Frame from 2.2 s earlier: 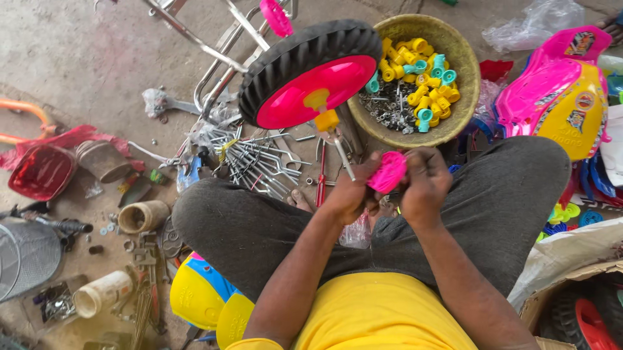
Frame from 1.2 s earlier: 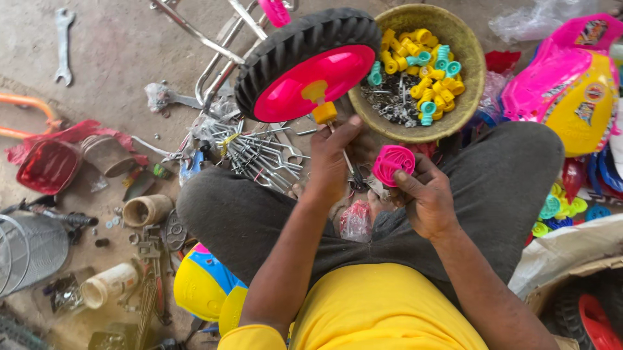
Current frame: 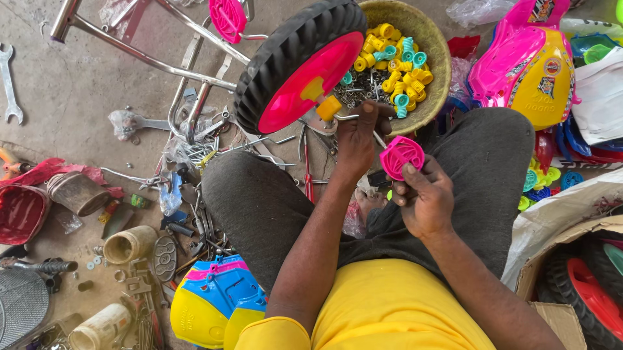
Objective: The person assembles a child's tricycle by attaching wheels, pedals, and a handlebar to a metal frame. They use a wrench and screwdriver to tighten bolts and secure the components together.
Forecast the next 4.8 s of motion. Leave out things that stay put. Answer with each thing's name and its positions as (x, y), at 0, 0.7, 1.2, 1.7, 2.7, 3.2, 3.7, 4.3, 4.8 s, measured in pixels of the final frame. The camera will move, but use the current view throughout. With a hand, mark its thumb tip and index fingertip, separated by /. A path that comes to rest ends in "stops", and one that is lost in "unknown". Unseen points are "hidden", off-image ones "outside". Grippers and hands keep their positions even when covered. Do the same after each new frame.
pink plastic pedal: (402, 158) (383, 146) (379, 145) (378, 143) (357, 139) stops
chrome tricycle frame with pink front wheel: (255, 86) (259, 89) (251, 84) (250, 80) (243, 86) (243, 87) (247, 89) (242, 89) (237, 90)
left hand: (368, 106)/(391, 115) (357, 115)/(380, 119) (370, 121)/(371, 121) (372, 113)/(370, 127) (353, 135)/(361, 133) (361, 147)/(361, 137) (359, 146)/(364, 141) (360, 148)/(363, 140) (364, 151)/(361, 138)
right hand: (411, 166)/(406, 159) (375, 150)/(390, 140) (416, 175)/(405, 160) (398, 155)/(395, 147) (374, 149)/(371, 140) (370, 152)/(368, 142) (371, 152)/(370, 147) (374, 154)/(372, 142) (372, 148)/(371, 142)

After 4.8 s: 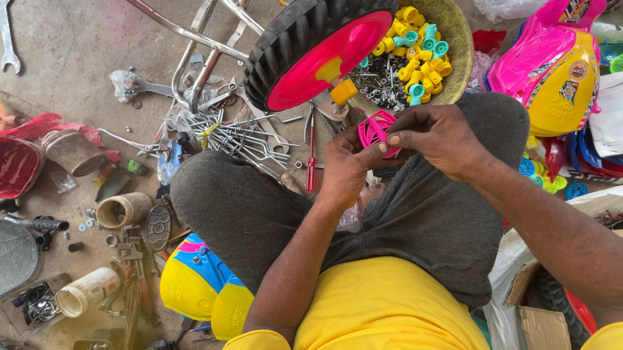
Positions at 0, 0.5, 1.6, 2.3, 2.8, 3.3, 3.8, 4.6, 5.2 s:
pink plastic pedal: (379, 134) (378, 133) (377, 134) (384, 161) (404, 181) (419, 194) outside hidden hidden
chrome tricycle frame with pink front wheel: (266, 61) (264, 61) (263, 66) (272, 89) (291, 102) (287, 128) (184, 19) (232, 75) (258, 77)
left hand: (385, 142)/(384, 129) (381, 139)/(384, 131) (316, 151)/(326, 150) (131, 13)/outside outside (97, 25)/(73, 33) outside (286, 158)/(283, 160) (312, 101)/(330, 104)
right hand: (393, 140)/(393, 134) (388, 143)/(392, 139) (407, 64)/(402, 74) (338, 129)/(334, 116) (344, 147)/(345, 134) (360, 159)/(357, 146) outside (324, 87)/(317, 90) (312, 87)/(313, 68)

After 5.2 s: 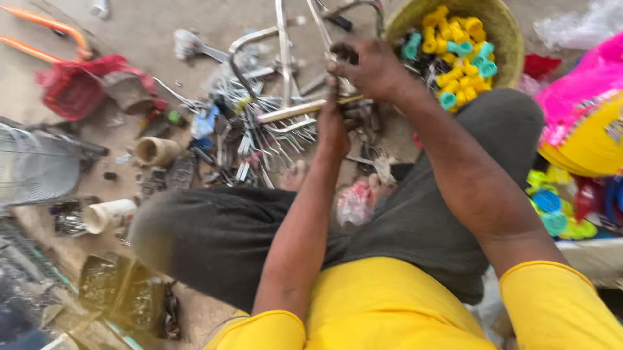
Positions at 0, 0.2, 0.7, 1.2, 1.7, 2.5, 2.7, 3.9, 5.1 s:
chrome tricycle frame with pink front wheel: (287, 53) (280, 59) (312, 3) stops
tied bundle of metal rods: hidden hidden hidden hidden (468, 280) (462, 277) (471, 277) (588, 188) (571, 161)
left hand: (333, 83)/(352, 90) (344, 107)/(350, 120) (277, 83)/(279, 84) outside (528, 256)/(530, 245) (535, 254)/(534, 240) (537, 246)/(536, 232) (599, 223)/(567, 225) (600, 174)/(592, 177)
right hand: (332, 66)/(337, 50) (342, 62)/(348, 39) (408, 62)/(417, 50) (606, 228)/(601, 218) (458, 285)/(477, 286) (448, 266)/(477, 271) (458, 268)/(480, 267) outside (522, 252)/(536, 253)

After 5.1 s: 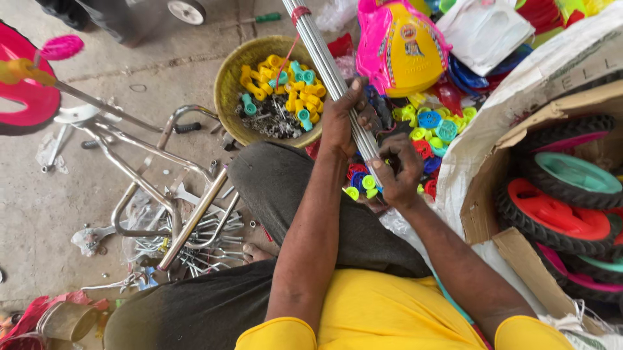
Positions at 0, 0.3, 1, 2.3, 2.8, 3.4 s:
tied bundle of metal rods: (338, 89) (335, 92) (338, 108) (417, 166) (419, 173) (445, 180)
left hand: (356, 83)/(364, 86) (362, 87)/(360, 92) (340, 83)/(353, 81) (450, 170)/(437, 168) (444, 183)/(427, 182) (457, 199)/(439, 196)
right hand: (374, 159)/(383, 152) (384, 164)/(385, 147) (384, 187)/(384, 173) (461, 104)/(445, 113) (458, 121)/(472, 120) (461, 153)/(467, 160)

